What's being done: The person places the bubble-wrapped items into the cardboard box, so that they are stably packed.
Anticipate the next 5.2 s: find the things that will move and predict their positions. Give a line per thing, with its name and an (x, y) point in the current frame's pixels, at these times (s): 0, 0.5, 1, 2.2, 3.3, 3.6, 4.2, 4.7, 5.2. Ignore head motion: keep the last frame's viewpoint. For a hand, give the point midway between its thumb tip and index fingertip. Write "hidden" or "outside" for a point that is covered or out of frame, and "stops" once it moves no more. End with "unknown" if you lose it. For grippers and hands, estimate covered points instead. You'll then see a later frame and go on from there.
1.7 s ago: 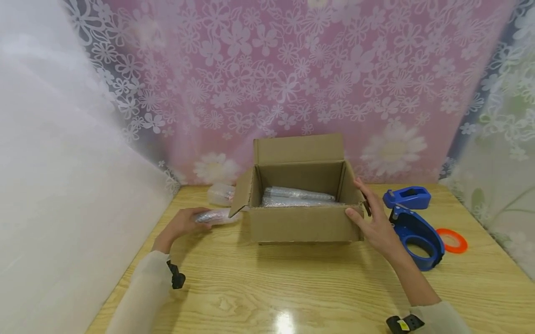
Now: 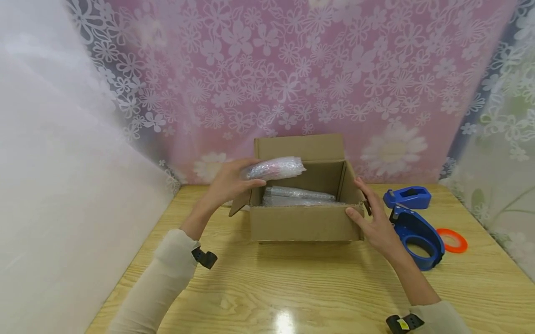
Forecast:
slim bubble-wrapped item: (275, 169) (306, 177) (308, 188) hidden hidden hidden hidden hidden hidden
left hand: (270, 172) (301, 180) (303, 188) (302, 191) (253, 170) (245, 176) (239, 184) (240, 192) (240, 195)

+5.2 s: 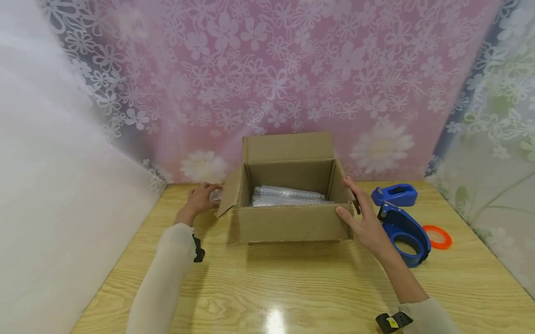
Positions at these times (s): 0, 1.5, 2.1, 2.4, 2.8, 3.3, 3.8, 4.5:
wide bubble-wrapped item: (216, 196) (205, 174) (226, 161) (224, 154) (240, 149) (274, 156) (295, 173) (297, 184)
left hand: (228, 195) (202, 176) (224, 160) (223, 154) (237, 150) (271, 156) (293, 170) (295, 181)

